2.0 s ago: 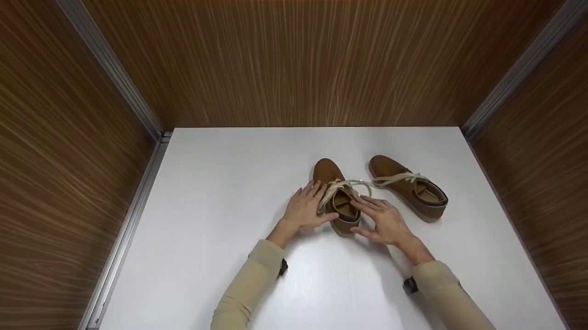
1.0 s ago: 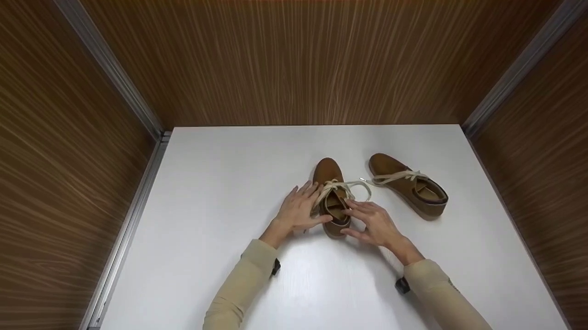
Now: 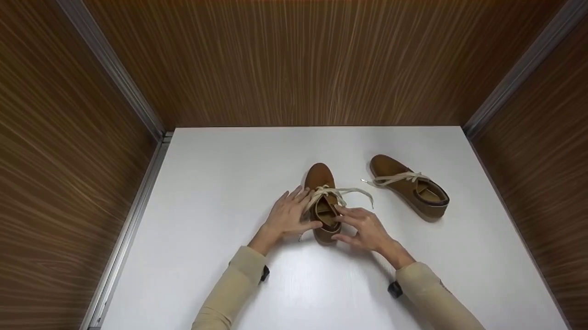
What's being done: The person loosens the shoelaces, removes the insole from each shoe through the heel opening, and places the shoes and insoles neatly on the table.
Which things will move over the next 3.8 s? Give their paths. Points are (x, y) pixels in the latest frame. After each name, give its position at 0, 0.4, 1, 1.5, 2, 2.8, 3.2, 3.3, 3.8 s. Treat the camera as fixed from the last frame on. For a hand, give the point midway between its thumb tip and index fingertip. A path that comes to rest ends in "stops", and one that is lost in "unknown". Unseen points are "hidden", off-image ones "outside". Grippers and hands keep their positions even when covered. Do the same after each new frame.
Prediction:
brown suede shoe: (323, 204) (319, 207) (314, 210) stops
cream shoelace: (325, 191) (320, 193) (315, 198) stops
left hand: (323, 204) (318, 207) (314, 212) (313, 213) (312, 212) (307, 212) (306, 209) (306, 208) (304, 204)
right hand: (337, 226) (333, 230) (329, 235) (329, 235) (329, 234) (333, 222) (336, 210) (336, 208) (338, 199)

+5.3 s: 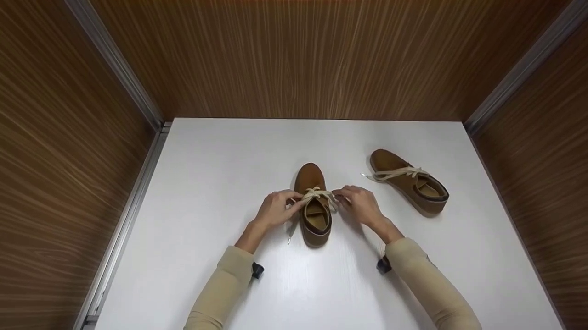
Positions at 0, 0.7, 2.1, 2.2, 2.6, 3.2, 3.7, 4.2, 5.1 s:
left hand: (309, 198) (307, 199) (296, 197) (295, 198) (290, 198) (283, 200) (278, 199) (274, 198) (267, 198)
right hand: (339, 194) (341, 194) (352, 197) (352, 197) (355, 197) (356, 196) (357, 196) (357, 197) (366, 197)

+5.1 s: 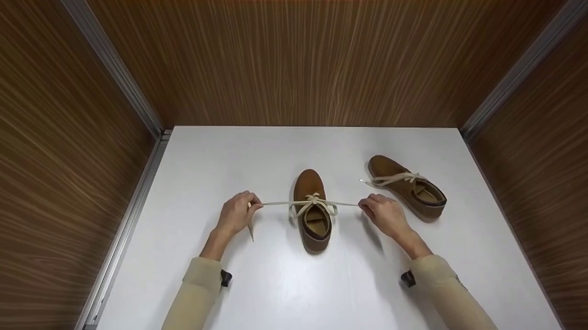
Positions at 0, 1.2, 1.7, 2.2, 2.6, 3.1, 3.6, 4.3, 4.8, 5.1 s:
left hand: (266, 204) (256, 206) (251, 207) (252, 209) (259, 210) (283, 207) (297, 209) stops
right hand: (365, 203) (380, 207) (383, 208) (385, 212) (375, 211) (349, 208) (336, 208) (337, 206) stops

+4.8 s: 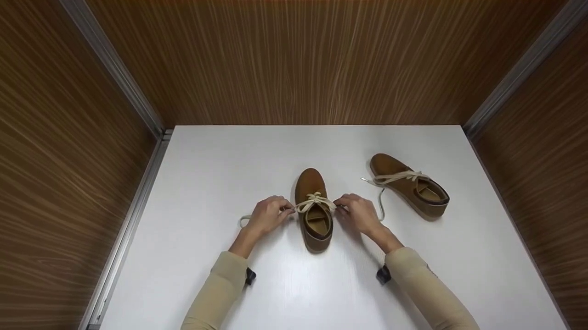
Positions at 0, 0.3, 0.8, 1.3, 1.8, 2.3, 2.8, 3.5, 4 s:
left hand: (298, 209) (296, 208) (295, 206) (293, 205) (292, 204) (290, 204) (286, 206) (280, 208) (275, 208)
right hand: (341, 205) (343, 204) (345, 202) (347, 201) (348, 200) (352, 200) (358, 202) (364, 204) (369, 205)

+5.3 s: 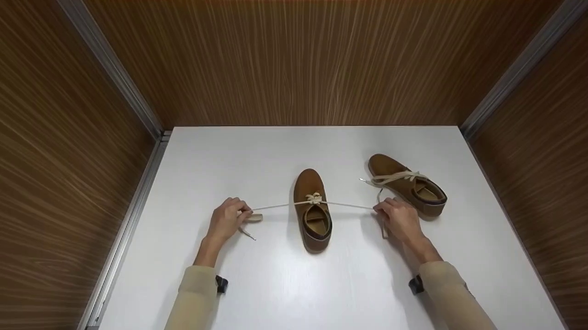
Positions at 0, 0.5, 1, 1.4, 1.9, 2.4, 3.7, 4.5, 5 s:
left hand: (256, 211) (253, 214) (271, 211) (293, 211) (306, 209) (308, 206) (303, 204) (295, 206) (283, 206)
right hand: (381, 208) (379, 209) (363, 207) (344, 207) (336, 207) (335, 206) (344, 203) (346, 203) (359, 202)

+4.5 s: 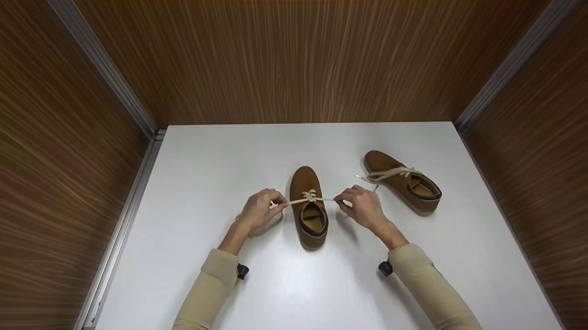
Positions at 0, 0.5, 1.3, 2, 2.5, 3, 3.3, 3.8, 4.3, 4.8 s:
left hand: (291, 203) (279, 203) (279, 201) (294, 199) (308, 205) stops
right hand: (342, 200) (355, 198) (352, 203) (334, 202) (323, 204) (321, 202) (322, 202) stops

